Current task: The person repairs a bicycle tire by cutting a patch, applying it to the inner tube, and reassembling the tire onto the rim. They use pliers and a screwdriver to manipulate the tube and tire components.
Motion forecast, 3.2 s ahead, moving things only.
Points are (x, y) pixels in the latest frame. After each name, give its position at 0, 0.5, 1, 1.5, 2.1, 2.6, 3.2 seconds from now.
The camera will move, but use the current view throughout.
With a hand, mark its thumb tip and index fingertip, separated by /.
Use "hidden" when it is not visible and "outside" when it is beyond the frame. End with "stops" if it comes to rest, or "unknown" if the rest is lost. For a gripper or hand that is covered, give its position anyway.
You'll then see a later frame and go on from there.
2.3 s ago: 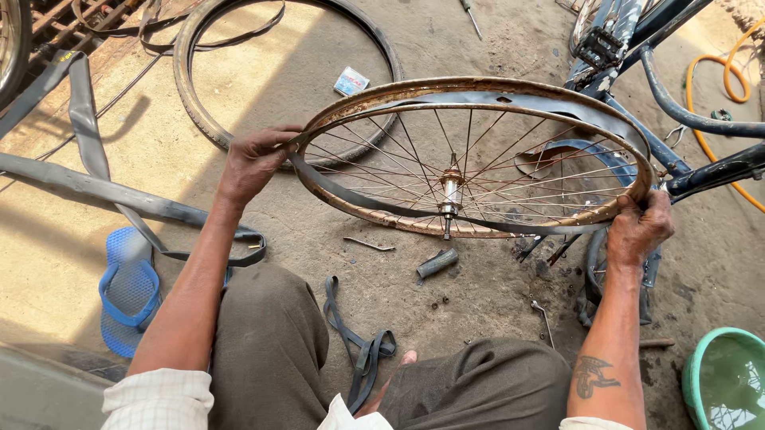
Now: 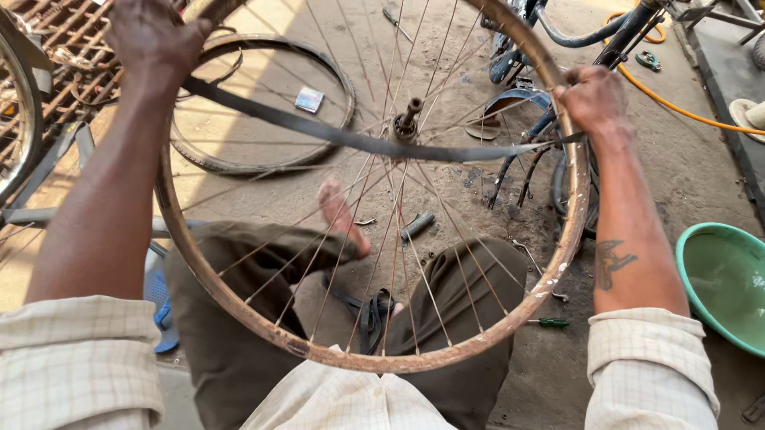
rusty spoked bicycle wheel: (400, 137) (391, 205) (394, 211) (391, 212) (394, 209) (386, 205) (390, 196)
grey rubber rim strip: (388, 147) (387, 205) (388, 209) (380, 207) (383, 196) (374, 224) (371, 252)
left hand: (218, 20)/(182, 29) (275, 130)/(249, 133) (286, 151)/(264, 155) (278, 167)/(267, 160) (256, 181)/(254, 181) (217, 218)/(210, 218) (220, 236)/(225, 227)
right hand: (558, 93)/(557, 88) (509, 167)/(513, 162) (497, 180)/(501, 177) (511, 202)/(509, 193) (532, 219)/(526, 207) (548, 247)/(541, 240) (548, 304)/(538, 282)

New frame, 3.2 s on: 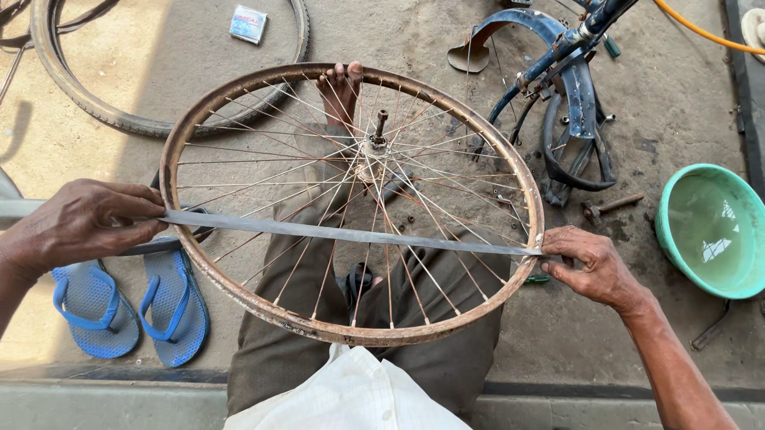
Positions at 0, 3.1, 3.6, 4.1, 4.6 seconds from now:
rusty spoked bicycle wheel: (371, 165) (404, 99) (426, 135) (420, 141) (423, 76)
grey rubber rim strip: (353, 235) (417, 122) (456, 139) (446, 130) (431, 97)
right hand: (546, 274)/(537, 252) (409, 228)/(408, 215) (463, 174)/(476, 139) (405, 251)/(429, 217) (395, 232)/(406, 221)

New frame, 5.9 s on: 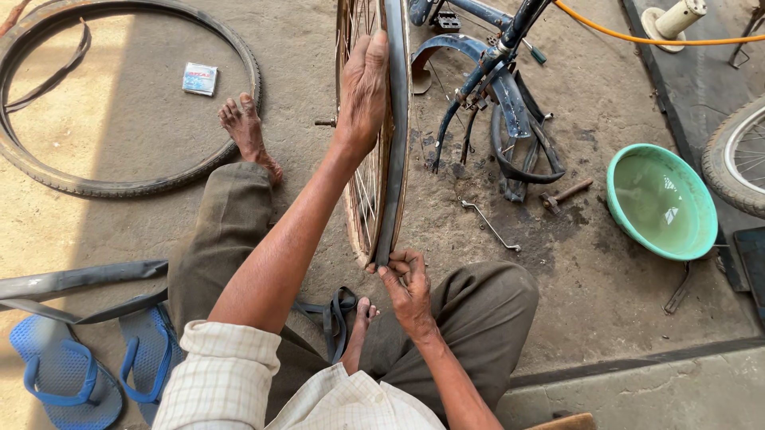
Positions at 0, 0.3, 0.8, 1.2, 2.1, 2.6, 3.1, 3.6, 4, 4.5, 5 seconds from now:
rusty spoked bicycle wheel: (380, 125) (370, 128) (383, 146) (366, 158) (344, 129) (362, 144) (363, 152) (370, 149) (368, 149) (358, 138) (367, 149)
grey rubber rim strip: (398, 125) (389, 127) (413, 143) (386, 145) (367, 126) (391, 141) (396, 148) (399, 148) (394, 148) (370, 136) (389, 131)
left hand: (379, 35)/(394, 59) (366, 56)/(382, 51) (391, 119)/(401, 142) (330, 11)/(368, 44) (344, 131)/(362, 161) (368, 183)/(386, 200) (375, 204)/(396, 211) (376, 195)/(385, 220) (369, 187)/(381, 215) (365, 158)/(366, 178) (374, 204)/(380, 204)
right hand: (383, 268)/(392, 255) (382, 273)/(392, 257) (408, 222)/(417, 200) (386, 261)/(397, 242) (373, 282)/(382, 261) (399, 234)/(417, 193) (407, 218)/(419, 188) (401, 236)/(409, 215) (390, 256)/(402, 233) (394, 263)/(395, 250) (412, 173)/(419, 153)

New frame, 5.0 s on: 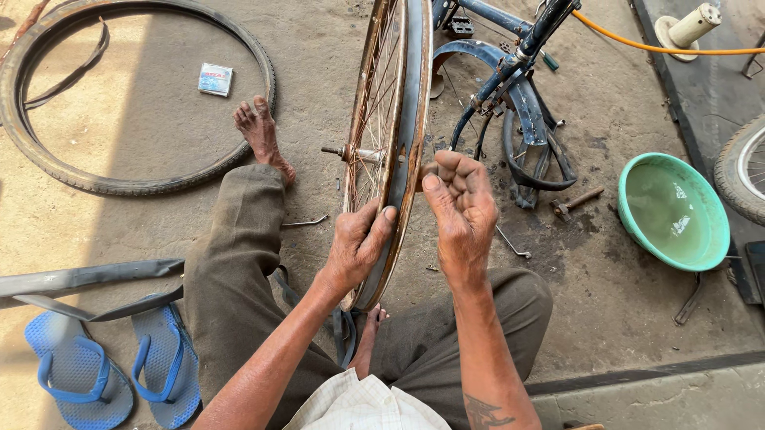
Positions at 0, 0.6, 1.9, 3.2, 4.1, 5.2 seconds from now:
rusty spoked bicycle wheel: (385, 155) (383, 159) (338, 175) (327, 186) (322, 195) (291, 211)
grey rubber rim strip: (408, 137) (408, 135) (347, 170) hidden hidden hidden
flat grey inner tube with brass valve: (78, 276) (78, 276) (78, 276) (78, 276) outside hidden
left hand: (390, 210)/(395, 210) (388, 223)/(394, 223) (354, 234)/(351, 226) (288, 261)/(278, 270) (74, 261)/(74, 267) outside
right hand: (431, 181)/(439, 160) (411, 170)/(424, 147) (366, 212)/(369, 178) (402, 275)/(392, 274) (361, 288)/(368, 275) outside

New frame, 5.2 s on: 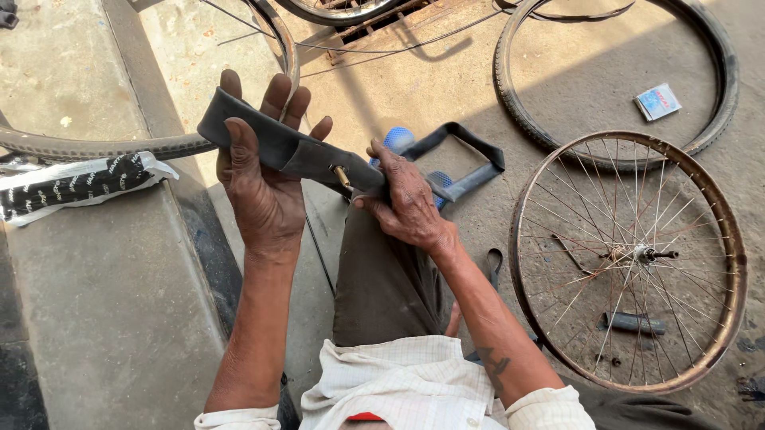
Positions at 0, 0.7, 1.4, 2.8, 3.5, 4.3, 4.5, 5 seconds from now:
flat grey inner tube with brass valve: (335, 167) (363, 191) (392, 201) (519, 251) (527, 253) (518, 253) (514, 256) (516, 259)
left hand: (236, 130)/(230, 78) (298, 148)/(279, 123) (338, 166)/(344, 169) (472, 262)/(493, 242) (493, 272)/(520, 242) (491, 262)/(495, 241) (480, 256)/(472, 226) (496, 258)/(490, 239)
right hand: (359, 203)/(375, 141) (430, 224)/(433, 186) (427, 219)/(426, 202) (520, 276)/(525, 237) (512, 281)/(523, 254) (511, 273)/(519, 259) (505, 277)/(524, 262) (514, 266)/(525, 261)

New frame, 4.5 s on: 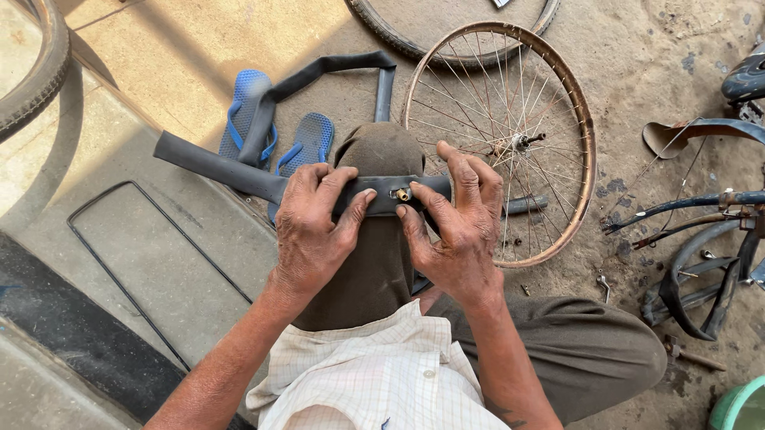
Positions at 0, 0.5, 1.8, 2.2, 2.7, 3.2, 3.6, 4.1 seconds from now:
left hand: (370, 196)/(352, 166) (388, 193)/(375, 174) (395, 212)/(393, 176) (402, 196)/(394, 185) (393, 167)/(393, 165) (396, 213)/(395, 187) (389, 222)/(399, 201) (375, 221)/(393, 208)
right hand: (401, 211)/(414, 189) (406, 196)/(415, 187) (395, 208)/(397, 184) (387, 213)/(403, 191) (391, 213)/(389, 196) (410, 207)/(412, 188) (402, 198)/(403, 185) (395, 192)/(401, 180)

